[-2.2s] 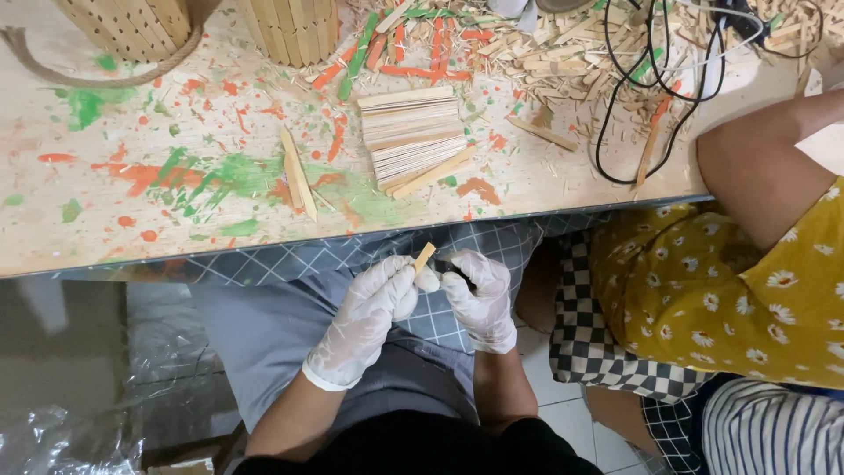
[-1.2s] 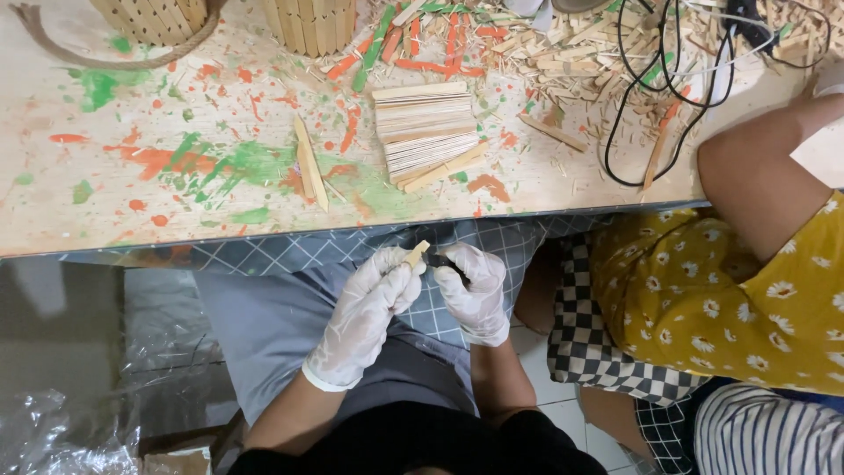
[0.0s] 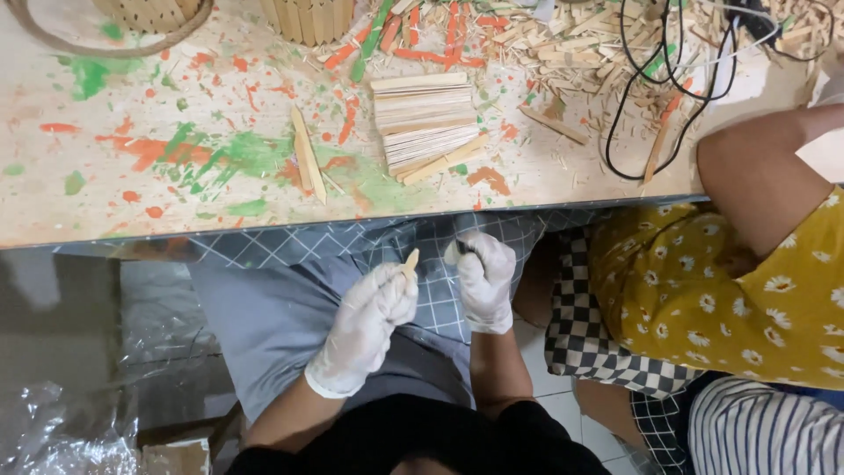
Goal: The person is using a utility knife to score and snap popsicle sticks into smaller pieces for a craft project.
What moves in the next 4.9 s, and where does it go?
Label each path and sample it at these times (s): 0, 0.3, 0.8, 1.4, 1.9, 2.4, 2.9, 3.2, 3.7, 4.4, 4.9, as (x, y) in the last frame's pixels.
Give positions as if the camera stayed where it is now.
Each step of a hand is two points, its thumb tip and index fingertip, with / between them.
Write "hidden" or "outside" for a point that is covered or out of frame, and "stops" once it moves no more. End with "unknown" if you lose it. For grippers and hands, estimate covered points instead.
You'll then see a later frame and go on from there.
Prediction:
black and yellow utility knife: (467, 249) (451, 278) (455, 272) (452, 277) (453, 282) (458, 259) (454, 232) (453, 263) (462, 264) (491, 260) (499, 260)
short pointed popsicle stick piece: (410, 264) (422, 274) (409, 260) (421, 276) (421, 275) (404, 263) (451, 315) (410, 266) (400, 251) (290, 153) (290, 165)
left hand: (413, 289)/(429, 292) (417, 288)/(428, 298) (395, 265)/(412, 266) (423, 298)/(429, 292) (411, 289)/(422, 283) (398, 281)/(409, 276) (426, 311)/(439, 311) (407, 280)/(420, 283) (390, 261)/(386, 258) (296, 156)/(272, 156) (423, 175)/(408, 172)
right hand: (461, 254)/(453, 258) (443, 281)/(435, 278) (449, 274)/(445, 273) (442, 274)/(445, 272) (446, 289)/(437, 282) (449, 260)/(446, 266) (450, 239)/(449, 246) (448, 271)/(437, 263) (461, 277)/(446, 263) (490, 268)/(470, 267) (500, 267)/(478, 270)

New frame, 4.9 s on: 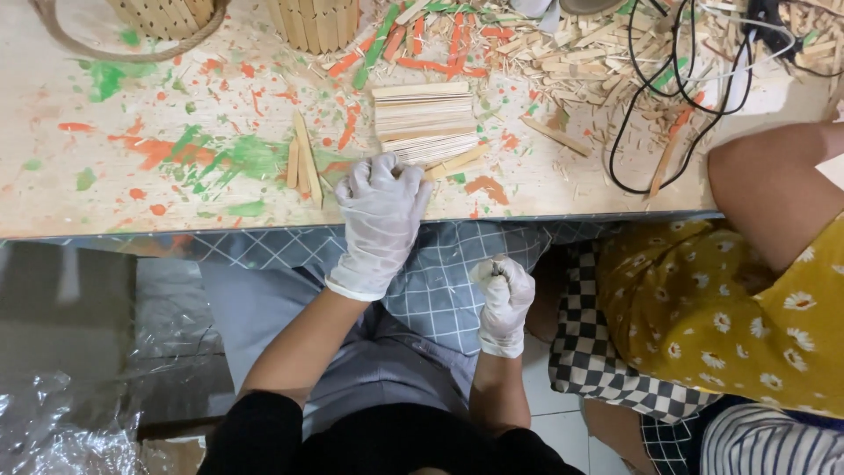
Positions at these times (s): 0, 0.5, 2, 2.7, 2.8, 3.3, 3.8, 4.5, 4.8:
black and yellow utility knife: (497, 269) (498, 269) (455, 258) (450, 269) (455, 268) (451, 262) (446, 273) (451, 271) (456, 269)
wooden popsicle stick: (448, 165) (461, 162) (447, 239) (428, 215) (423, 211) (420, 207) (436, 231) (440, 241) (440, 240)
left hand: (426, 182)/(410, 178) (424, 184)/(416, 187) (403, 259)/(406, 245) (378, 244)/(382, 235) (372, 241)/(378, 234) (369, 237)/(376, 233) (387, 252)/(389, 244) (389, 258)/(392, 251) (371, 253)/(397, 254)
right hand: (497, 276)/(476, 279) (495, 272)/(476, 273) (464, 263)/(448, 224) (445, 291)/(434, 232) (442, 299)/(433, 233) (447, 280)/(439, 238) (441, 273)/(444, 214) (452, 268)/(441, 223) (455, 269)/(445, 227)

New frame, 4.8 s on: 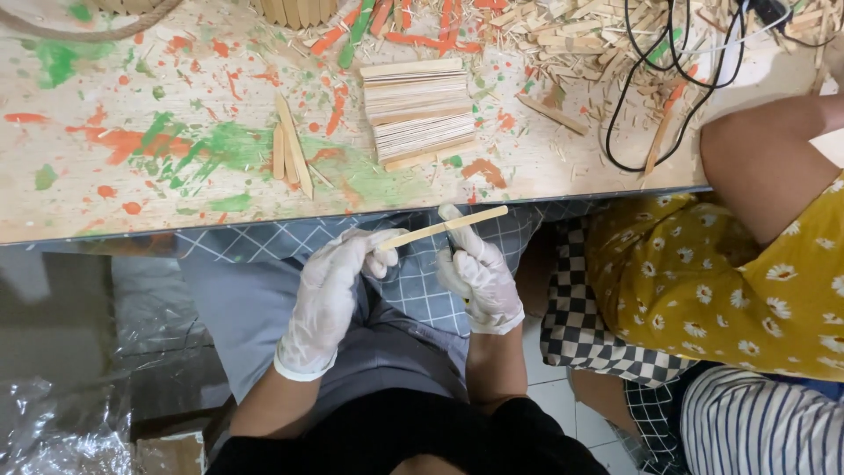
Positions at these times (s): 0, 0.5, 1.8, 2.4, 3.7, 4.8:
black and yellow utility knife: (455, 253) (451, 250) (464, 208) (456, 210) hidden hidden
wooden popsicle stick: (443, 227) (441, 230) (432, 175) (434, 169) stops
left hand: (368, 242)/(394, 242) (401, 248)/(392, 243) (402, 175)/(400, 190) (376, 179)/(383, 169) (428, 167)/(419, 178) (415, 180)/(423, 178)
right hand: (455, 254)/(441, 210) (450, 257)/(437, 213) (463, 221)/(459, 184) (446, 213)/(447, 180) (444, 210)/(450, 178) (464, 234)/(443, 197)

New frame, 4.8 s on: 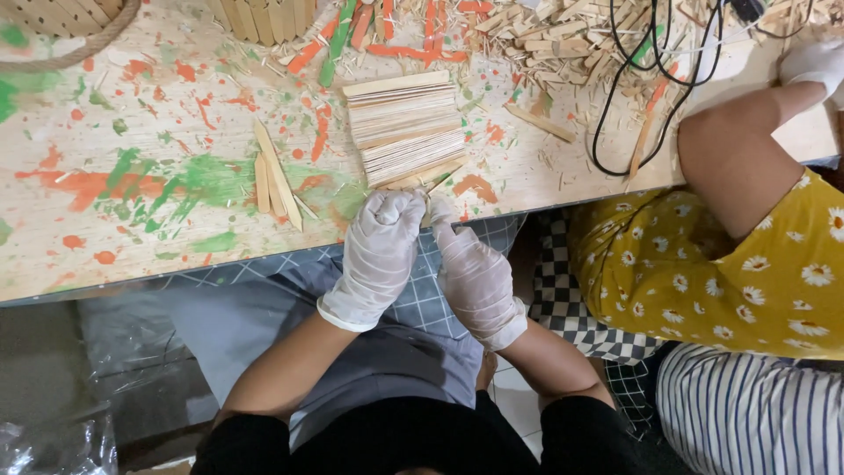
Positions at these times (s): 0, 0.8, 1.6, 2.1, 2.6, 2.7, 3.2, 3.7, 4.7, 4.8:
black and yellow utility knife: hidden (445, 222) (467, 265) (519, 310) (483, 279) (480, 284) (494, 272) (473, 327) (512, 251) (499, 250)
wooden popsicle stick: (426, 193) (431, 197) (454, 234) (413, 229) (446, 261) (447, 259) (450, 268) (432, 269) (439, 280) (439, 287)
left hand: (406, 205)/(414, 202) (417, 195)/(414, 196) (432, 247)/(448, 249) (400, 252)/(420, 257) (431, 278)/(431, 273) (434, 280)/(429, 274) (438, 289)/(429, 281) (438, 281)/(430, 275) (437, 291)/(443, 287) (441, 295)/(449, 295)
right hand: (457, 256)/(435, 220) (438, 242)/(451, 212) (463, 267)/(455, 247) (530, 321)/(489, 286) (486, 281)/(459, 278) (478, 283)/(453, 275) (442, 270)/(454, 254) (433, 286)/(438, 273) (490, 224)/(473, 243) (474, 226)/(455, 253)

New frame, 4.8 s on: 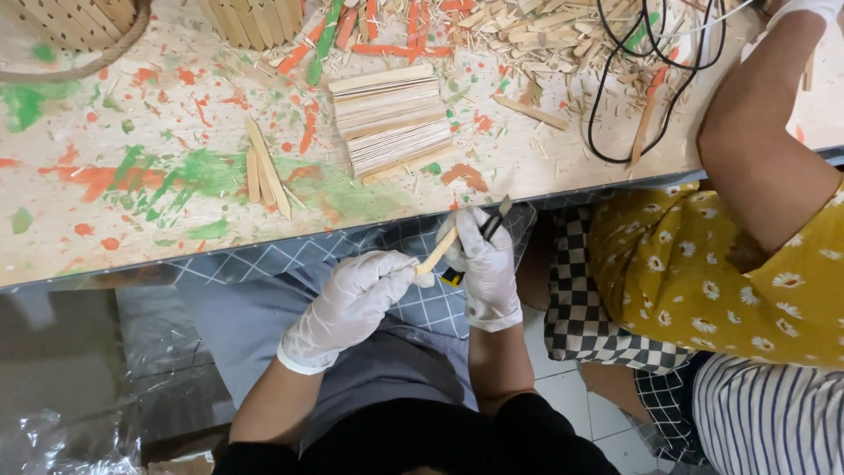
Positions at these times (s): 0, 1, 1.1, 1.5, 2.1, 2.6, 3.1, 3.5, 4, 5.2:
black and yellow utility knife: (485, 232) (470, 285) (436, 324) (447, 261) (482, 259) (465, 309) (457, 264) (583, 234) (528, 213) (455, 276)
wooden popsicle stick: (423, 268) (404, 240) (402, 242) (433, 293) (438, 291) (400, 240) (416, 263) (356, 239) (387, 227) (418, 264)
short blunt popsicle stick piece: hidden hidden hidden hidden hidden hidden hidden (544, 197) (475, 205) (422, 235)
left hand: (422, 273)/(429, 272) (400, 253)/(402, 246) (402, 254)/(401, 246) (428, 298)/(432, 292) (416, 290)/(426, 290) (401, 251)/(406, 246) (410, 263)/(417, 266) (354, 243)/(366, 242) (382, 240)/(398, 242) (407, 276)/(424, 291)
right hand: (459, 209)/(442, 237) (429, 258)/(432, 268) (407, 287)/(415, 289) (430, 244)/(418, 257) (467, 237)/(445, 252) (424, 267)/(425, 242) (451, 226)/(439, 249) (570, 197)/(554, 198) (514, 220)/(524, 172) (434, 271)/(436, 269)

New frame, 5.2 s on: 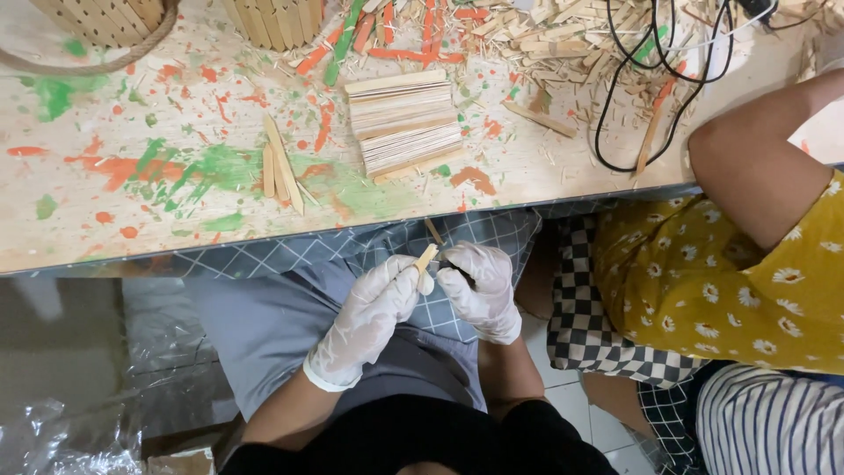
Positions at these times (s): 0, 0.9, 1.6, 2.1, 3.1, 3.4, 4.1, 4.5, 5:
black and yellow utility knife: (460, 273) (442, 266) (445, 269) (467, 244) (456, 253) (468, 216) (456, 234) (471, 240) (513, 238)
wooden popsicle stick: (425, 260) (401, 244) (413, 260) (404, 255) (397, 241) (402, 260) (407, 252) (398, 255) (267, 157)
left hand: (413, 272)/(430, 287) (392, 259)/(412, 257) (406, 272)/(420, 284) (398, 270)/(410, 280) (390, 253)/(385, 243) (393, 265)/(396, 257) (404, 265)/(409, 258) (389, 266)/(392, 262) (279, 170)/(227, 173)
right hand: (440, 268)/(442, 266) (426, 257)/(422, 258) (428, 266)/(427, 261) (451, 239)/(443, 250) (439, 241)/(436, 258) (452, 211)/(442, 224) (409, 237)/(408, 230) (446, 218)/(436, 222) (479, 221)/(472, 231)

